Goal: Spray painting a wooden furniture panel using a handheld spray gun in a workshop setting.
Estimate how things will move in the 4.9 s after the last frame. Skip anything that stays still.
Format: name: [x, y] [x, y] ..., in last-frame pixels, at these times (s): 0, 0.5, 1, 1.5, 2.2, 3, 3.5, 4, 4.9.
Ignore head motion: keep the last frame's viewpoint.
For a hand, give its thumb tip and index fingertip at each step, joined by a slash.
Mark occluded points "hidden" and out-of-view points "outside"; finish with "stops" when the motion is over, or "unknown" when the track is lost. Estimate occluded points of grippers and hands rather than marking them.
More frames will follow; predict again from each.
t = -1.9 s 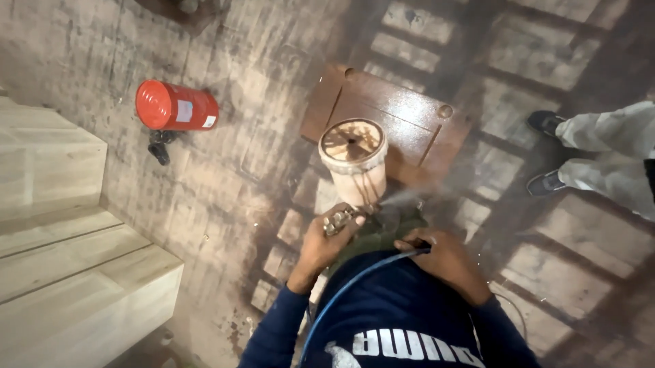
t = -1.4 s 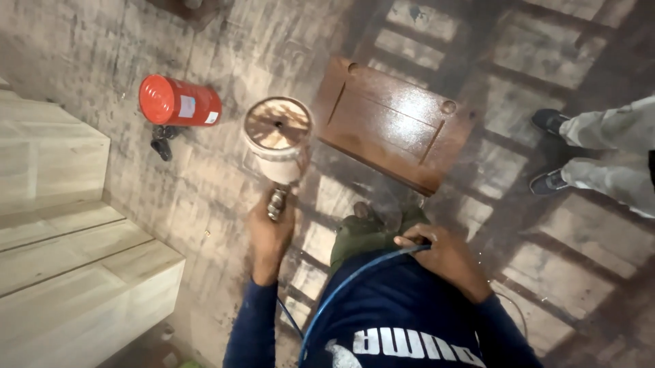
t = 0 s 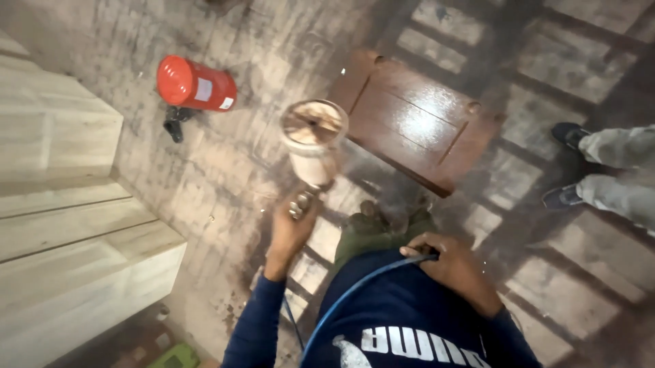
spray gun with white paint cup: [312, 159] [276, 168] [280, 176] [288, 178] [293, 176] [292, 154] [381, 124] [328, 92] [348, 117]
blue air hose: [353, 288] [351, 280] [351, 274] [349, 274] [349, 273] [353, 268] [356, 269] [353, 270] [352, 272]
left hand: [317, 201]/[312, 190] [295, 196]/[287, 186] [310, 206]/[316, 205] [315, 208]/[316, 204] [319, 206]/[320, 202] [317, 192]/[315, 188] [375, 170]/[371, 157] [340, 140]/[334, 134] [347, 166]/[346, 153]
right hand: [403, 255]/[412, 248] [403, 254]/[407, 247] [400, 246]/[408, 239] [395, 242]/[403, 236] [397, 242]/[404, 235] [402, 249]/[410, 242] stops

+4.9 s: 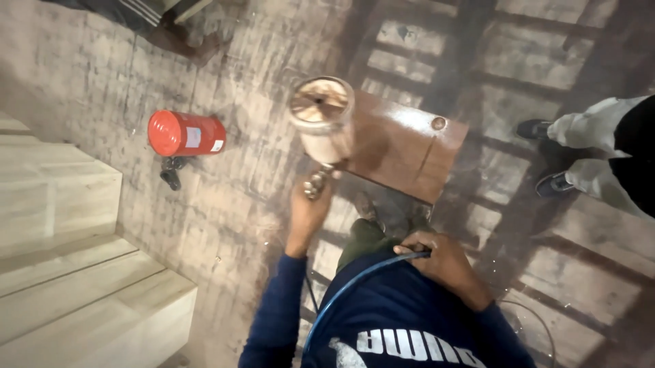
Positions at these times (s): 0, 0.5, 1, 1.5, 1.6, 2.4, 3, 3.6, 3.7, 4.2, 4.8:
spray gun with white paint cup: [323, 136] [347, 161] [270, 148] [347, 178] [319, 169] [314, 181] [355, 203] [248, 170] [257, 171] [357, 205] [286, 200]
left hand: [330, 181]/[327, 169] [353, 198]/[349, 193] [294, 182]/[284, 174] [354, 217]/[353, 213] [332, 209]/[330, 206] [324, 223]/[322, 220] [358, 239]/[355, 233] [272, 204]/[262, 193] [275, 210]/[264, 199] [362, 244]/[360, 240] [328, 236]/[321, 229]
right hand: [398, 256]/[403, 246] [397, 256]/[402, 246] [395, 254]/[402, 249] [398, 257]/[400, 245] [396, 256]/[400, 246] [396, 256]/[400, 248] [391, 265]/[395, 252] [390, 260]/[396, 253] [389, 259]/[395, 252] [388, 266]/[394, 253] [385, 261]/[390, 250]

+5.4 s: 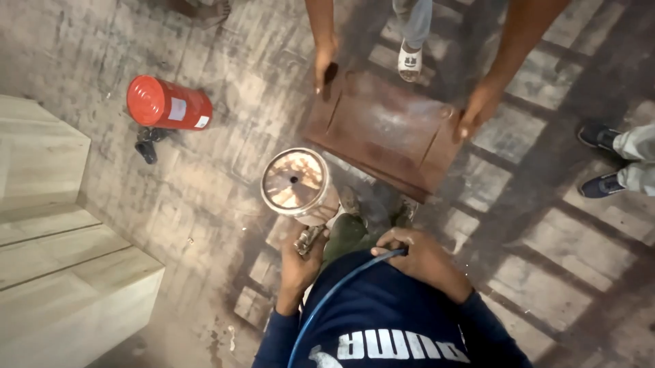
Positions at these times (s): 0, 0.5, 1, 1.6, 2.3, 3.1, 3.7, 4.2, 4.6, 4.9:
spray gun with white paint cup: [306, 199] [307, 164] [372, 125] [317, 121] [269, 126] [266, 142] [284, 158] [351, 186] [256, 157] [271, 167]
blue air hose: [334, 289] [335, 285] [339, 278] [338, 275] [335, 276] [332, 281] [334, 289] [332, 292] [331, 292] [332, 284]
left hand: [325, 233]/[322, 227] [322, 202]/[316, 187] [374, 178]/[370, 160] [326, 168]/[320, 153] [294, 171]/[288, 156] [288, 186]/[280, 172] [299, 202]/[293, 189] [352, 234]/[351, 219] [276, 201]/[267, 184] [284, 211]/[274, 196]

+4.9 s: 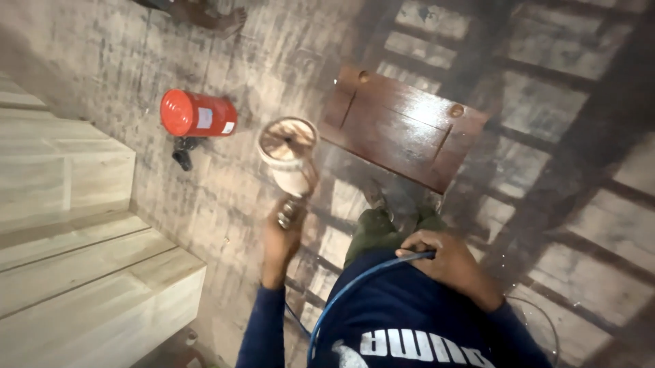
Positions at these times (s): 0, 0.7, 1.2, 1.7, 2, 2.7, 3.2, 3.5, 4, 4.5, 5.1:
spray gun with white paint cup: [291, 169] [349, 207] [359, 209] [374, 207] [349, 167] [390, 121] [312, 113] [396, 145] [295, 129] [363, 156] [373, 176]
blue air hose: [354, 281] [356, 279] [348, 283] [350, 282] [357, 282] [367, 278] [363, 275] [367, 278] [364, 280] [361, 285] [359, 284]
left hand: [305, 211]/[295, 196] [362, 246]/[362, 232] [363, 246]/[365, 234] [366, 239]/[366, 221] [348, 203]/[342, 190] [388, 178]/[388, 162] [332, 159]/[318, 141] [395, 197]/[391, 178] [318, 175]/[305, 156] [370, 205]/[366, 190] [369, 219]/[365, 204]
right hand: [399, 258]/[404, 250] [391, 251]/[396, 215] [381, 253]/[389, 223] [384, 253]/[403, 243] [394, 257]/[389, 228] [414, 251]/[417, 225] [411, 252]/[415, 226] [408, 253]/[410, 228] [408, 254]/[409, 228] [406, 256]/[407, 231] [403, 258]/[403, 230]

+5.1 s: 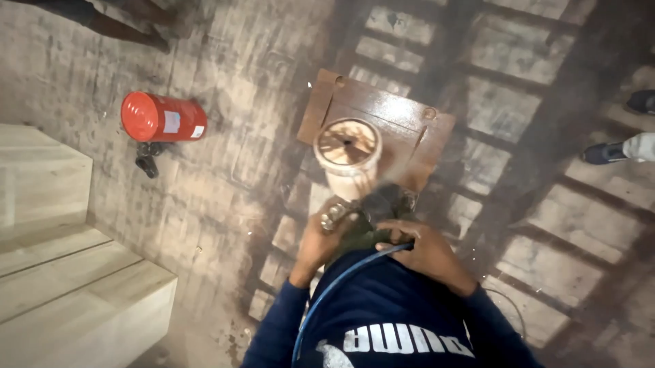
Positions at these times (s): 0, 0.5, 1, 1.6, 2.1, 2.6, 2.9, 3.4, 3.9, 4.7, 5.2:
spray gun with white paint cup: [348, 173] [265, 160] [336, 176] [346, 194] [269, 169] [348, 194] [368, 199] [307, 190] [315, 182] [343, 119] [282, 123]
left hand: [346, 215]/[341, 201] [286, 202]/[276, 189] [339, 224]/[338, 210] [345, 236]/[341, 220] [286, 213]/[278, 201] [340, 233]/[333, 218] [354, 238]/[349, 216] [318, 227]/[313, 218] [324, 217]/[317, 204] [350, 169]/[345, 159] [304, 166]/[300, 150]

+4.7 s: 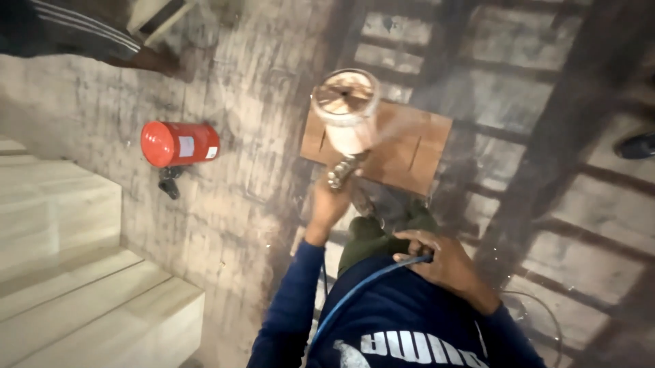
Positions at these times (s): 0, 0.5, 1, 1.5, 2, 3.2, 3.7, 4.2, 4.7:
spray gun with white paint cup: [347, 127] [287, 135] [333, 149] [328, 159] [288, 157] [322, 184] [283, 175] [374, 199] [248, 177]
left hand: [357, 176]/[351, 166] [310, 176]/[306, 160] [350, 194]/[348, 189] [340, 202]/[334, 194] [312, 199]/[303, 183] [334, 224]/[329, 212] [308, 216]/[304, 203] [372, 241]/[371, 227] [279, 215]/[269, 200]

